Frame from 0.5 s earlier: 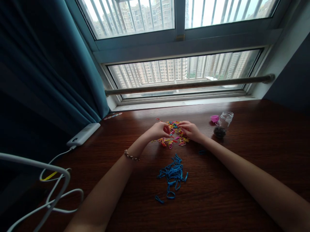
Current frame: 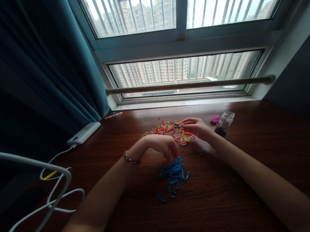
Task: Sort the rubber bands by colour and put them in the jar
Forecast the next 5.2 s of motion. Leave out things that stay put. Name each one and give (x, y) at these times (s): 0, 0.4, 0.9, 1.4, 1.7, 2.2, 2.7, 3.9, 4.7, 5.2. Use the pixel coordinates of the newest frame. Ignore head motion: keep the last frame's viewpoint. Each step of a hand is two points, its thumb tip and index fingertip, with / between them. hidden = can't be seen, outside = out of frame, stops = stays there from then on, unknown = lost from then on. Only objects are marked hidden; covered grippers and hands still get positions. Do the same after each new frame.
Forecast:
left hand: (172, 162)/(177, 163) (164, 125)/(167, 122) (163, 128)/(165, 126) (159, 127)/(163, 127) (163, 130)/(163, 130) (163, 127)/(163, 127) (164, 127)/(164, 126) (173, 136)/(173, 135) (176, 134)/(181, 132) (176, 137)/(183, 136)
right hand: (184, 127)/(183, 123) (172, 143)/(170, 145) (178, 135)/(176, 130) (180, 133)/(177, 131) (181, 131)/(178, 131) (183, 128)/(181, 126) (183, 128)/(182, 127) (184, 125)/(182, 126) (182, 134)/(179, 132) (186, 125)/(187, 124)

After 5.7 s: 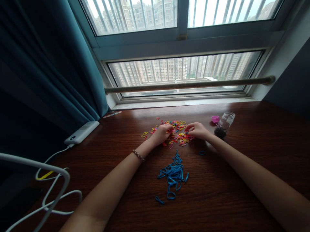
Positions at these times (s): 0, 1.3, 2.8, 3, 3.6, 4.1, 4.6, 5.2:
left hand: (172, 132)/(175, 133) (174, 129)/(174, 128) (167, 134)/(175, 131) (168, 134)/(176, 131) (170, 127)/(169, 126) (172, 135)/(172, 135) (177, 130)/(176, 131) (175, 132)/(176, 128)
right hand: (190, 133)/(185, 132) (184, 126)/(181, 126) (179, 134)/(176, 136) (180, 130)/(177, 132) (182, 127)/(183, 126) (179, 131)/(175, 132) (181, 132)/(178, 129) (181, 131)/(178, 126)

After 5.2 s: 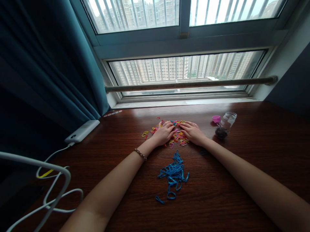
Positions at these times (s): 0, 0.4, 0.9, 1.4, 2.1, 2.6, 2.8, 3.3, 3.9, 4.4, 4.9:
left hand: (175, 132)/(177, 128) (170, 125)/(170, 123) (170, 125)/(171, 122) (171, 132)/(176, 131) (173, 135)/(171, 138) (173, 131)/(177, 126) (173, 131)/(177, 127) (170, 129)/(172, 125) (170, 130)/(171, 131) (167, 121)/(166, 120) (169, 123)/(168, 123)
right hand: (182, 131)/(179, 126) (188, 124)/(188, 123) (187, 125)/(187, 122) (178, 140)/(172, 142) (177, 125)/(172, 122) (178, 127)/(176, 124) (178, 126)/(178, 125) (179, 125)/(180, 124) (176, 126)/(177, 124) (178, 120)/(176, 123) (178, 122)/(177, 121)

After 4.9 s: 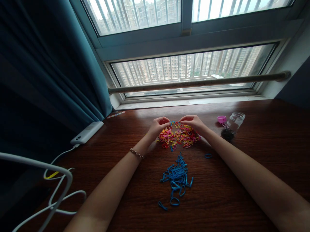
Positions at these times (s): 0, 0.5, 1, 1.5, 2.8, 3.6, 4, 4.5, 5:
pile of mixed pink, yellow and red rubber bands: (178, 135) (178, 135) (171, 135) (172, 135) (171, 136) (174, 134) (171, 135) (175, 135) (177, 135)
small blue rubber band: (172, 122) (164, 159) stops
left hand: (172, 124)/(171, 124) (161, 122)/(163, 123) (162, 128)/(161, 128) (161, 129)/(162, 129) (164, 124)/(166, 124) (161, 130)/(160, 129) (163, 127)/(161, 126) (171, 144)/(169, 146) (172, 129)/(169, 134)
right hand: (181, 123)/(180, 122) (175, 138)/(173, 138) (174, 127)/(173, 122) (177, 122)/(175, 124) (170, 130)/(165, 130) (182, 119)/(183, 127) (174, 130)/(173, 130) (176, 129)/(174, 130) (180, 122)/(179, 122)

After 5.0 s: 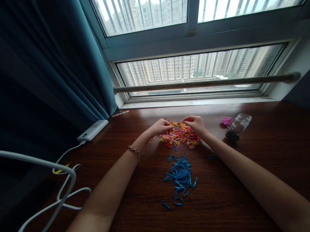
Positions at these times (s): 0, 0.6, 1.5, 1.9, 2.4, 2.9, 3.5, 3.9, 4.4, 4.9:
small blue rubber band: (175, 148) (175, 148) (175, 148) (175, 148) (175, 148) (175, 148) (175, 147) (177, 143) (180, 137) hidden
left hand: (176, 128)/(173, 134) (165, 130)/(165, 130) (176, 143)/(177, 140) (172, 134)/(171, 135) (168, 128)/(166, 127) (168, 127)/(168, 128) (174, 149)/(175, 147) (175, 144)/(174, 145) (177, 137)/(178, 138) (177, 139)/(179, 133)
right hand: (184, 122)/(183, 122) (185, 115)/(186, 120) (189, 137)/(189, 136) (190, 130)/(192, 130) (189, 138)/(191, 137) (188, 127)/(190, 126) (188, 138)/(187, 138) (187, 138)/(187, 137) (187, 139)/(186, 140) (188, 139)/(185, 140)

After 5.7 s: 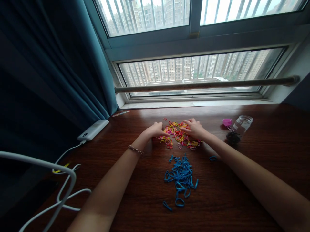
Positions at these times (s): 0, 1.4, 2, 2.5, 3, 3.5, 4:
pile of mixed pink, yellow and red rubber bands: (178, 135) (180, 135) (178, 135) (177, 135) (177, 136) (174, 135) (186, 135)
left hand: (170, 136)/(163, 128) (163, 134)/(159, 135) (173, 128)/(174, 125) (170, 124)/(169, 119) (171, 123)/(168, 118) (170, 125)/(173, 124) (178, 134)/(179, 133)
right hand: (181, 130)/(184, 121) (188, 132)/(185, 127) (187, 140)/(184, 134) (184, 126)/(181, 124) (189, 126)/(185, 125) (176, 142)/(170, 136) (187, 122)/(185, 121)

